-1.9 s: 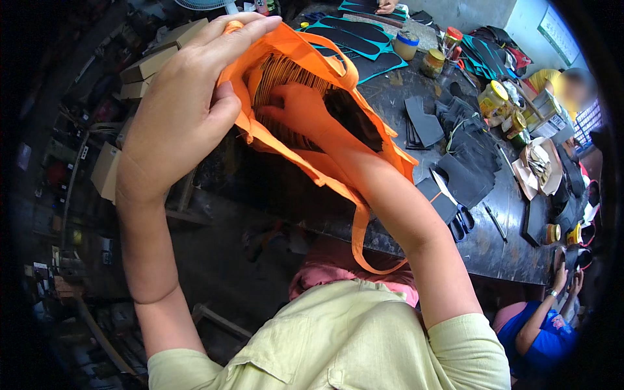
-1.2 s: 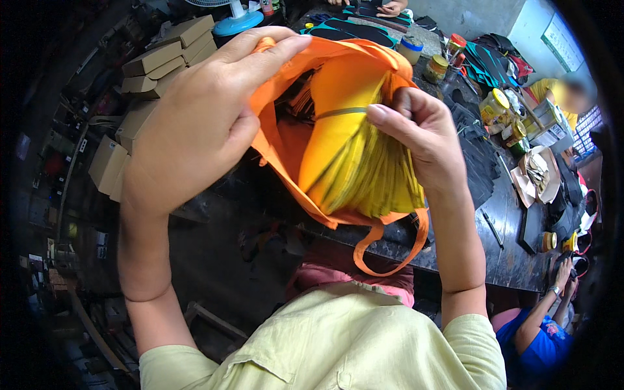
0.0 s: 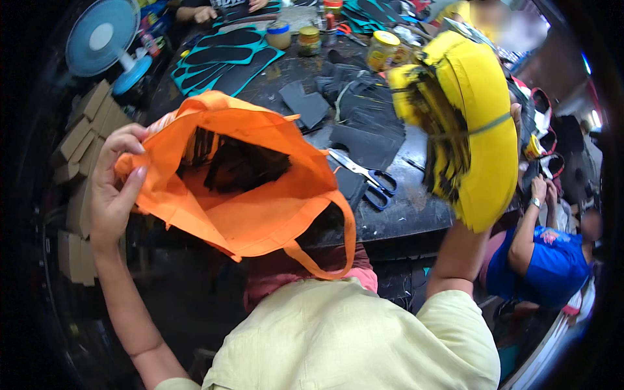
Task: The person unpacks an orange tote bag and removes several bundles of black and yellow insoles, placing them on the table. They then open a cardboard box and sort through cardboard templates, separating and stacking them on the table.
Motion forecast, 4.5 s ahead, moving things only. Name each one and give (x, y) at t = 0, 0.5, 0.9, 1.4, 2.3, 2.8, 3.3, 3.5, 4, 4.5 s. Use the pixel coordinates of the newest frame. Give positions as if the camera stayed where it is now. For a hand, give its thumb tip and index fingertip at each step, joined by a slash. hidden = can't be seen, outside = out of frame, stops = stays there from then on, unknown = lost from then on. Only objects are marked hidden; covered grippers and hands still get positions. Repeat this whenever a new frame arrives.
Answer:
orange tote bag: (239, 180) (193, 186) (166, 177) (140, 174) (157, 185) (161, 192) (169, 197) (157, 200) (140, 224) (146, 204)
tied bundle of yellow-backed pieces: (463, 127) (437, 125) stops
black bundle tied with green string: hidden hidden hidden hidden hidden (264, 163) (266, 94) (264, 99) (261, 112) (261, 112)
left hand: (142, 171)/(147, 153) (100, 155)/(124, 107) (96, 129)/(129, 85) (75, 162)/(109, 120) (80, 172)/(109, 121) (76, 186)/(100, 130) (86, 200)/(113, 140) (85, 181)/(119, 120) (107, 214)/(101, 146) (91, 172)/(118, 160)
right hand: (488, 97)/(483, 104) (436, 107)/(451, 115) (367, 101)/(362, 100) (168, 125)/(155, 104) (148, 147)/(138, 128) (310, 187)/(294, 113) (272, 95)/(281, 88) (275, 112)/(292, 92) (258, 220)/(235, 180) (171, 126)/(157, 121)

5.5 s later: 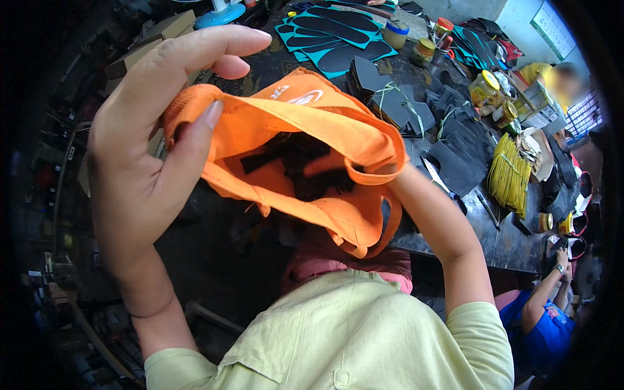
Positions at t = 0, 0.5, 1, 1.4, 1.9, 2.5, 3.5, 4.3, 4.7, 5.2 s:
orange tote bag: (297, 156) (239, 154) (193, 129) (240, 159) (267, 154) (271, 189) (248, 109) (259, 96) (257, 107) (258, 114)
left hand: (196, 91)/(245, 33) (141, 86)/(146, 68) (79, 84)/(80, 72) (141, 31)/(173, 11) (281, 167)/(246, 118) (248, 165)/(230, 118) (281, 122)/(263, 108) (279, 90)/(268, 61) (280, 105)/(272, 77) (294, 126)/(292, 120)
right hand: (310, 126)/(291, 110) (248, 218)/(243, 173) (299, 159)/(299, 151) (230, 117)/(224, 100) (246, 83)/(234, 84) (275, 159)/(285, 155) (480, 225)/(483, 221) (470, 225)/(476, 221) stops

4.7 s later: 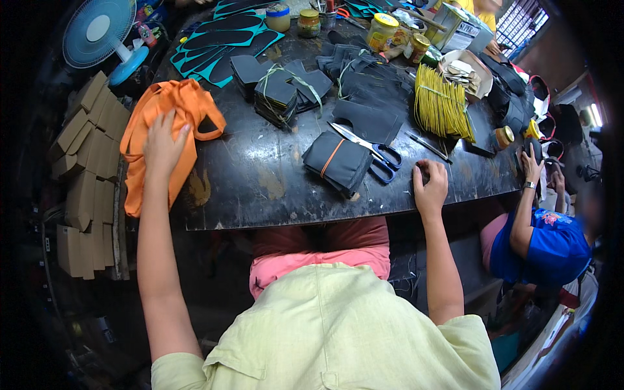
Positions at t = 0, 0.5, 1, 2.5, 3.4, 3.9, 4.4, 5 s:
orange tote bag: (168, 141) (172, 146) (168, 145) (190, 155) (189, 150) (170, 164) (158, 166) (194, 157)
black bundle with orange rubber band: (336, 162) (336, 162) (336, 162) (325, 171) (301, 126) (255, 152) hidden hidden
left hand: (187, 130)/(171, 109) (205, 144)/(201, 140) (199, 159)/(190, 142) (199, 125)/(183, 103) (226, 146)/(227, 151) (22, 173)/(36, 117) (27, 211)/(50, 127) (254, 168)/(243, 136)
right hand: (417, 168)/(421, 164) (419, 168)/(422, 164) (434, 152)/(438, 151) (334, 182)/(344, 144) (311, 114)/(315, 92) (254, 130)/(252, 117) (183, 158)/(189, 126) (387, 164)/(390, 147)

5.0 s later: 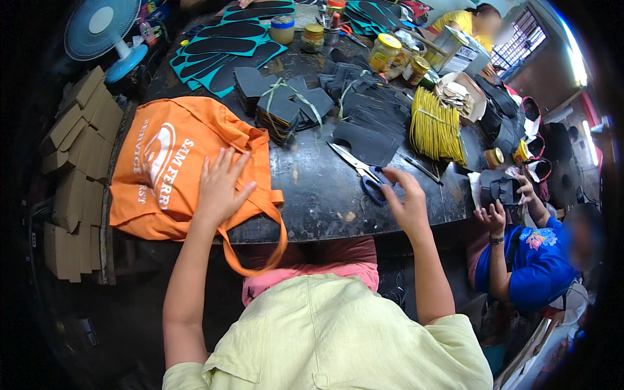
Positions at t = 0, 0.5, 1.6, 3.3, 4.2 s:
left hand: (251, 184)/(241, 150) (233, 160)/(223, 138) (234, 158)/(226, 140) (236, 159)/(224, 139) (218, 85)/(212, 86)
right hand: (382, 186)/(386, 170) (391, 193)/(400, 178) (392, 188)/(401, 178) (397, 198)/(404, 177) (386, 205)/(393, 180)

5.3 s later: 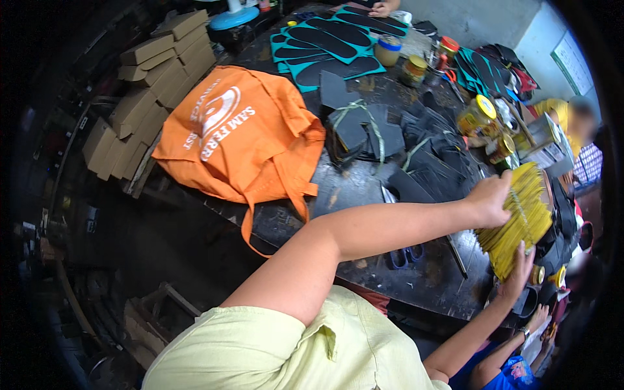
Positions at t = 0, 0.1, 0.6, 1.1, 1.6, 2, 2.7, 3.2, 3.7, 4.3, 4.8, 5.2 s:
tied bundle of yellow-backed pieces: (517, 216) (524, 202) (188, 114) (195, 133) (200, 129) stops
black bundle tied with green string: (346, 119) (346, 119) (346, 119) (346, 119) (336, 119) (337, 101) (511, 216) (497, 216) stops
blue-handled scissors: (402, 244) (402, 244) (402, 244) (402, 244) (402, 244) (402, 244) (402, 244) (402, 244) (399, 223) (470, 259) (478, 230) (485, 230)
left hand: (504, 212)/(502, 179) (506, 194)/(504, 150) (157, 112)/(154, 88) (173, 117)/(146, 103) (336, 89)/(322, 93) (319, 57)/(304, 48) (400, 111)/(397, 85) (336, 137)/(339, 125) (333, 142)/(338, 132) stops
right hand: (520, 245)/(523, 234) (528, 247)/(534, 230) (218, 151)/(233, 101) (292, 202)/(293, 173) (340, 237)/(346, 219) (361, 234)/(371, 207) (511, 237)/(511, 226) (464, 249)/(471, 242) (383, 244)/(404, 221) (450, 273)/(465, 254) (466, 251)/(473, 241) (449, 260)/(455, 259)

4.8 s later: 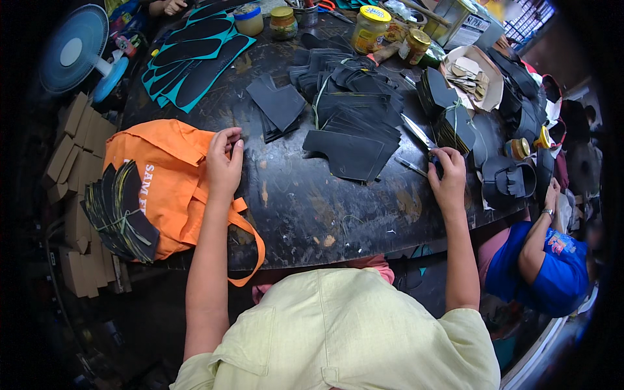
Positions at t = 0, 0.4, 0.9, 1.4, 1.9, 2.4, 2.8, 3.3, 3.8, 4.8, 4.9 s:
loose green string: (318, 96) (318, 96) (317, 95) (318, 77) (300, 76) stops
stack of black pieces with yellow backs: (351, 153) (351, 153) (351, 153) (351, 153) (351, 153) (359, 151) (343, 176) (343, 181) (360, 202) (352, 214) (352, 214)
thin stack of black pieces with yellow backs: hidden hidden hidden hidden (363, 100) (363, 100) (363, 100) (350, 123) (365, 172) (353, 187) (353, 188)
thin stack of black pieces with yellow backs: hidden hidden hidden hidden hidden hidden (378, 92) (378, 92) (378, 92) (358, 91) (359, 95)
left hand: (240, 140)/(239, 131) (241, 142)/(241, 132) (317, 110)/(305, 110) (299, 62)/(303, 67) (279, 70)/(271, 59) (337, 169)/(358, 115) (330, 165)/(346, 149) (337, 178)/(341, 170) (337, 196)/(351, 178) (334, 212)/(350, 188) (334, 212)/(350, 188)
right hand: (433, 165)/(435, 152) (421, 183)/(426, 179) (412, 169)/(421, 154) (341, 163)/(334, 134) (368, 160)/(383, 117) (366, 157)/(390, 126) (385, 148)/(390, 127) (363, 138)/(373, 116) (381, 171)/(374, 154) (370, 123)/(371, 87) (372, 128)/(368, 96)

